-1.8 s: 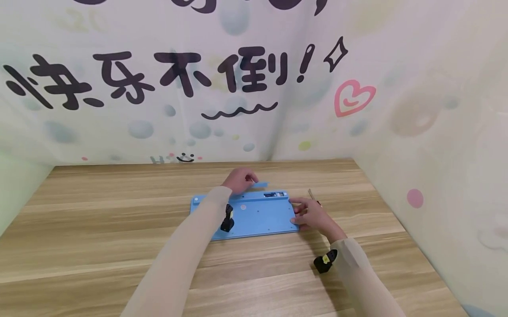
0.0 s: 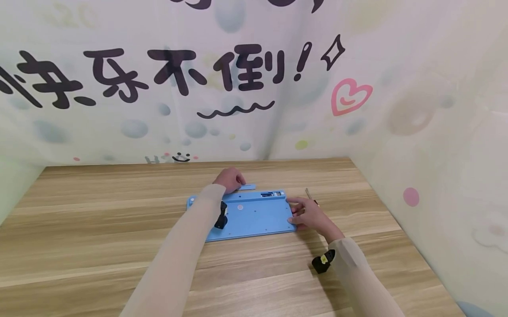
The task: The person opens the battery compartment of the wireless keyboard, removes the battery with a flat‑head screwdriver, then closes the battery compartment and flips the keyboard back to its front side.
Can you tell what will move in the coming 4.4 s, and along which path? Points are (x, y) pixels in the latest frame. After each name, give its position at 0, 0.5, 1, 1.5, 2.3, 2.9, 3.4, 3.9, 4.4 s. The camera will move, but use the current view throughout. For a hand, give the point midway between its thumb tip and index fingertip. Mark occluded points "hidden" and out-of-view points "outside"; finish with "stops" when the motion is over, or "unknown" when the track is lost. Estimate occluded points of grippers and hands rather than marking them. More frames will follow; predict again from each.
left hand: (242, 185) (243, 184) (245, 181) (248, 185) (245, 195) (241, 196) stops
right hand: (286, 210) (286, 210) (286, 209) (286, 209) (286, 209) (286, 209) (286, 209) (286, 208) (294, 198)

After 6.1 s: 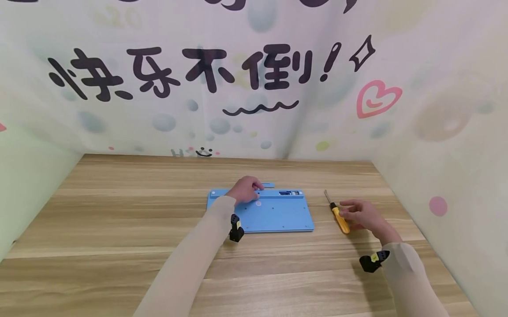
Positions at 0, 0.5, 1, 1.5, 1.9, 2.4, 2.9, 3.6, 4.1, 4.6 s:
orange-handled screwdriver: (337, 214) (337, 212) (336, 213) (336, 213) (334, 211) (332, 208) (328, 202) (319, 197) (314, 195) (312, 193)
right hand: (338, 209) (334, 210) (333, 211) (333, 211) (333, 210) (332, 207) (330, 202) (322, 197) (318, 195) (317, 193)

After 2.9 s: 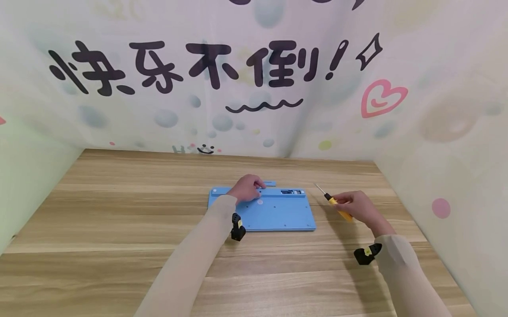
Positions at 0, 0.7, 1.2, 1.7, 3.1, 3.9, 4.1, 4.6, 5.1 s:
orange-handled screwdriver: (336, 203) (327, 199) (323, 195) (322, 194) (316, 182) (306, 178) stops
right hand: (332, 202) (324, 197) (320, 195) (320, 192) (313, 180) (308, 172) (303, 170) (297, 168) (307, 169)

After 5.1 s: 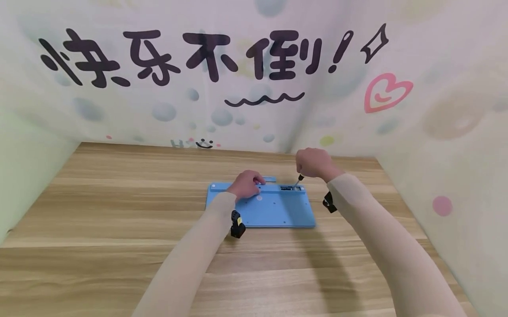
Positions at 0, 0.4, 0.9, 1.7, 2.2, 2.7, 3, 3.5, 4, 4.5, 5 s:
orange-handled screwdriver: (304, 173) (308, 175) (320, 181) (315, 175) (316, 177) (321, 186) (323, 188) (323, 193) (327, 197) (333, 200) (337, 202)
left hand: (262, 187) (261, 187) (261, 187) (260, 187) (261, 187) (261, 187) (262, 188) (271, 187) (286, 189) stops
right hand: (307, 165) (309, 175) (316, 181) (313, 176) (313, 177) (317, 186) (318, 189) (318, 195) (322, 198) (327, 202) (332, 203)

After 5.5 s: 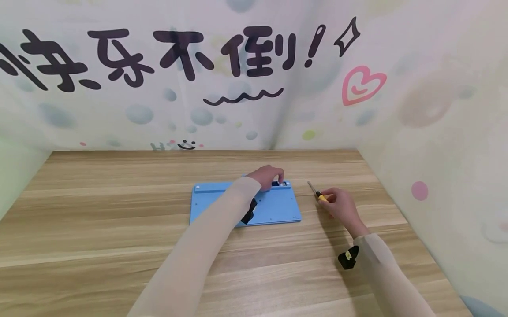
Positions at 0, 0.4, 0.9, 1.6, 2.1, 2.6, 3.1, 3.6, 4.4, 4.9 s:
orange-handled screwdriver: (322, 198) (323, 201) (324, 204) (325, 205) stops
small dark battery: (275, 183) (275, 183) (276, 182) (277, 182) (275, 179) (271, 177) (264, 175) (254, 173) (231, 174) (227, 176)
left hand: (274, 184) (274, 184) (277, 184) (280, 181) (278, 179) (273, 179) (267, 176) (256, 174) (233, 175) (229, 177)
right hand: (320, 198) (320, 201) (321, 202) (321, 202) (323, 199) (319, 197) (308, 195) (296, 196) (291, 200) (291, 200)

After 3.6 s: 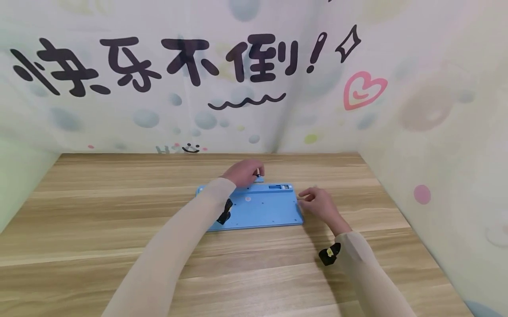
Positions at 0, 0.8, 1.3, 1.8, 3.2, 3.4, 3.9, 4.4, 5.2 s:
small dark battery: (257, 175) (234, 176) (230, 178) (229, 179) (228, 180) (228, 180) hidden hidden hidden
left hand: (259, 176) (236, 177) (232, 179) (231, 180) (231, 173) (232, 175) (239, 186) stops

